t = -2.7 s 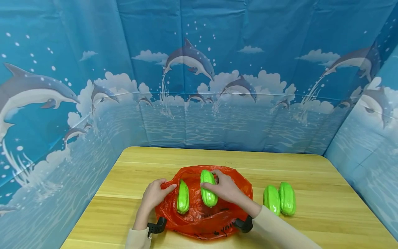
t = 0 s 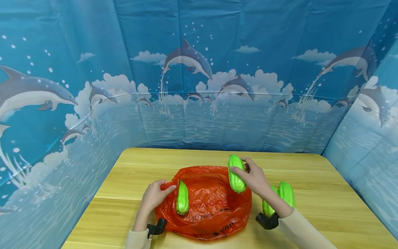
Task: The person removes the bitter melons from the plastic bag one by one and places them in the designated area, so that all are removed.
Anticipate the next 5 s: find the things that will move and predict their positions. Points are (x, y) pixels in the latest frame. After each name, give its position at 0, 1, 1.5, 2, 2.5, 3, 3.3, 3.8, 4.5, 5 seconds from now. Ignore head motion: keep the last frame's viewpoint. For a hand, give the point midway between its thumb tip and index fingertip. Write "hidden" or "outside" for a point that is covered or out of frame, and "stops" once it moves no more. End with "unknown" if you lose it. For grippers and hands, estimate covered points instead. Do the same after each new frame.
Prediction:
green bitter melon: (237, 174) (247, 171) (251, 171) (258, 171) (266, 170) (274, 171) (278, 171) (284, 175) (291, 181) (294, 183)
right hand: (240, 162) (252, 160) (256, 160) (264, 160) (272, 159) (281, 160) (286, 161) (292, 166) (300, 172) (303, 174)

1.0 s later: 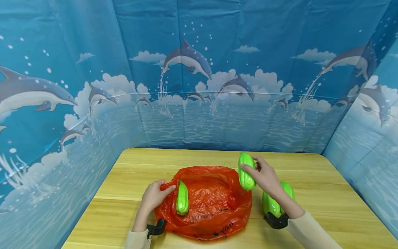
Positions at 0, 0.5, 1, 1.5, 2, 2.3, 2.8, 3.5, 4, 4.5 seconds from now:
green bitter melon: (247, 172) (251, 171) (258, 171) (266, 170) (274, 171) (278, 171) (284, 175) (291, 180) (294, 182) (298, 186)
right hand: (252, 160) (256, 160) (264, 160) (272, 159) (281, 160) (286, 161) (292, 166) (300, 172) (303, 174) (308, 176)

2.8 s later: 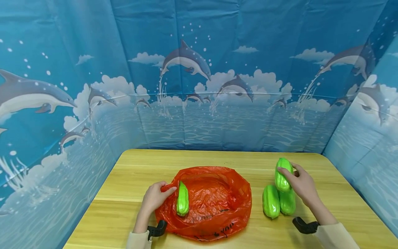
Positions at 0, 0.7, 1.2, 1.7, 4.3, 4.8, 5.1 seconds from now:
green bitter melon: (284, 174) (291, 180) (295, 182) (299, 186) hidden (300, 196) (299, 196)
right hand: (292, 166) (300, 171) (303, 173) (308, 175) unknown

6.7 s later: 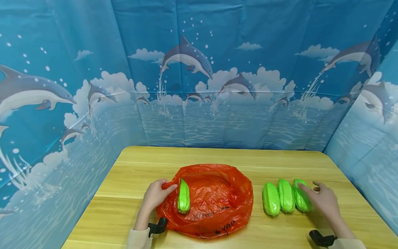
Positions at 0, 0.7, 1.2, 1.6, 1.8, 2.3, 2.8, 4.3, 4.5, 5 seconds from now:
right hand: (314, 182) (310, 176) (293, 169) (282, 166) (278, 166) (265, 168) (250, 169) (219, 173) (214, 174) (204, 177)

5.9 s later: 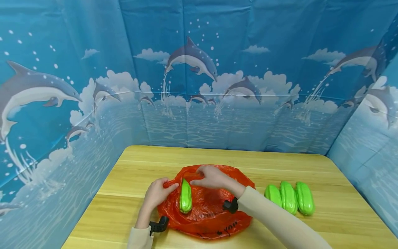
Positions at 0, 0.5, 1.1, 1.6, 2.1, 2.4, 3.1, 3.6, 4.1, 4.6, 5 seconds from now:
green bitter melon: (185, 196) (185, 196) (185, 196) (185, 196) (185, 197) (185, 196) (186, 196) (188, 196) (191, 195) (195, 194) (197, 194)
right hand: (199, 179) (195, 184) (194, 188) (192, 192) (191, 191) (190, 191) (191, 191) (193, 192) (195, 190) (198, 189) (199, 188)

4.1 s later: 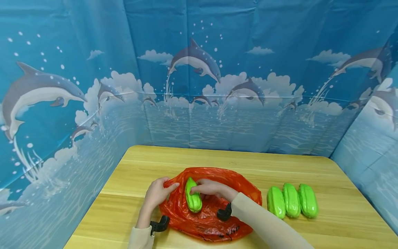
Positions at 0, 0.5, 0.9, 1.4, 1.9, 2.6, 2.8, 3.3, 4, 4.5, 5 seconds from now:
green bitter melon: (193, 196) (197, 195) (199, 195) (202, 193) (204, 190) (206, 185) (208, 183) (211, 181) (218, 176) (222, 173) (227, 172)
right hand: (198, 191) (200, 190) (201, 189) (204, 187) (205, 184) (209, 178) (210, 178) (213, 175) (221, 169) (225, 167) (230, 165)

